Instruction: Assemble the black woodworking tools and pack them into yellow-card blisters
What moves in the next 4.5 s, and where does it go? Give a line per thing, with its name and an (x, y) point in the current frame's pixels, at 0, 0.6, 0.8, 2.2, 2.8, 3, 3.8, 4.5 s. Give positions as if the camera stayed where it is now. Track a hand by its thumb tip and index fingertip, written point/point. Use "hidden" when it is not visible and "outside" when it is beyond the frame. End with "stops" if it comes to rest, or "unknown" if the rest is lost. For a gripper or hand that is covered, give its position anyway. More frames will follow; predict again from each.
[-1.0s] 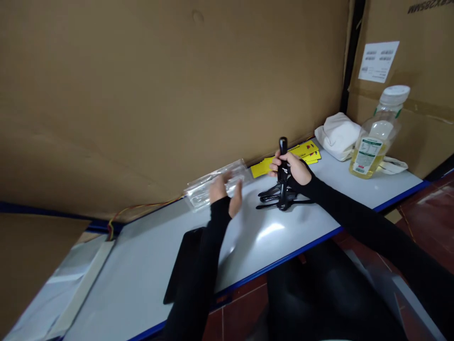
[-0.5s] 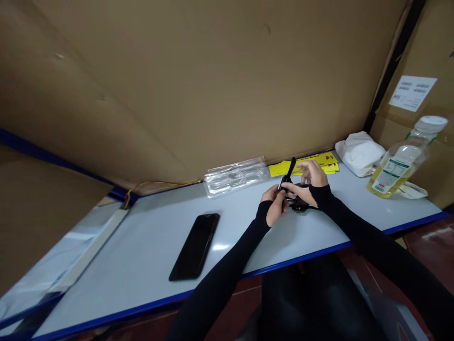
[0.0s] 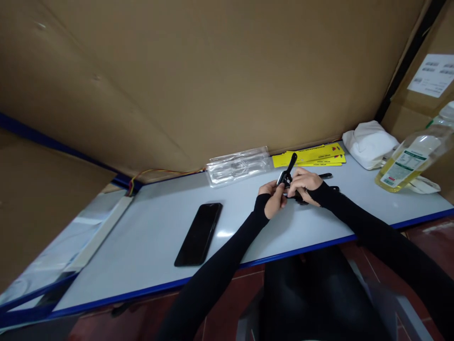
right hand: (290, 183)/(288, 192) (290, 180)/(290, 181) (289, 179)/(292, 179) (292, 180)/(290, 183) (292, 181)/(288, 180) (291, 180)/(289, 182) (286, 181)/(278, 175) (288, 182)/(285, 184)

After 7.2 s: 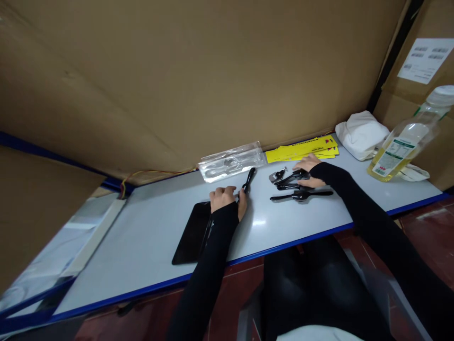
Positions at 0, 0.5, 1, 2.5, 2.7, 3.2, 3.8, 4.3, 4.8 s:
black two-handled spokeshave: (289, 177) (291, 172) (285, 162) (277, 177) (275, 174) (276, 175) (275, 175) (277, 175) (279, 175)
left hand: (240, 192)/(237, 188) (284, 175)/(281, 171) (289, 167)/(287, 166) (287, 178)/(282, 184) (286, 177)/(281, 183) (287, 179)/(281, 186) (286, 178)/(282, 183) (287, 178)/(283, 184) (289, 179)/(286, 184)
right hand: (295, 183)/(292, 172) (300, 172)/(296, 170) (290, 157)/(292, 171) (285, 180)/(280, 179) (285, 177)/(281, 175) (285, 178)/(283, 176) (287, 175)/(283, 180) (288, 175)/(286, 185) (289, 176)/(286, 183)

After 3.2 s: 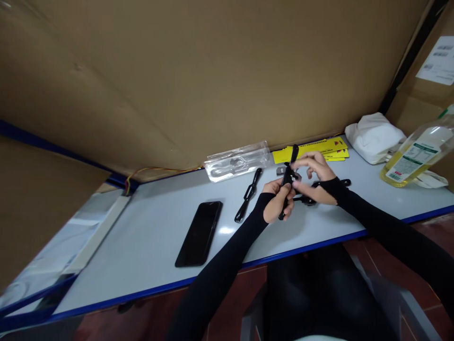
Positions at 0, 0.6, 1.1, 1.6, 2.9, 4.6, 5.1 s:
black two-handled spokeshave: (288, 177) (287, 177) (289, 177) (292, 178) (288, 172) hidden (252, 194)
black two-handled spokeshave: (319, 186) (319, 186) (319, 186) (319, 186) (319, 186) hidden (288, 173)
left hand: (300, 182)/(292, 188) (299, 180)/(293, 186) (300, 181)/(294, 187) (302, 182)/(297, 186) (288, 182)/(286, 170) unknown
right hand: (296, 180)/(294, 179) (298, 177)/(293, 182) (299, 177)/(297, 188) (300, 179)/(297, 186) (285, 161)/(279, 170) unknown

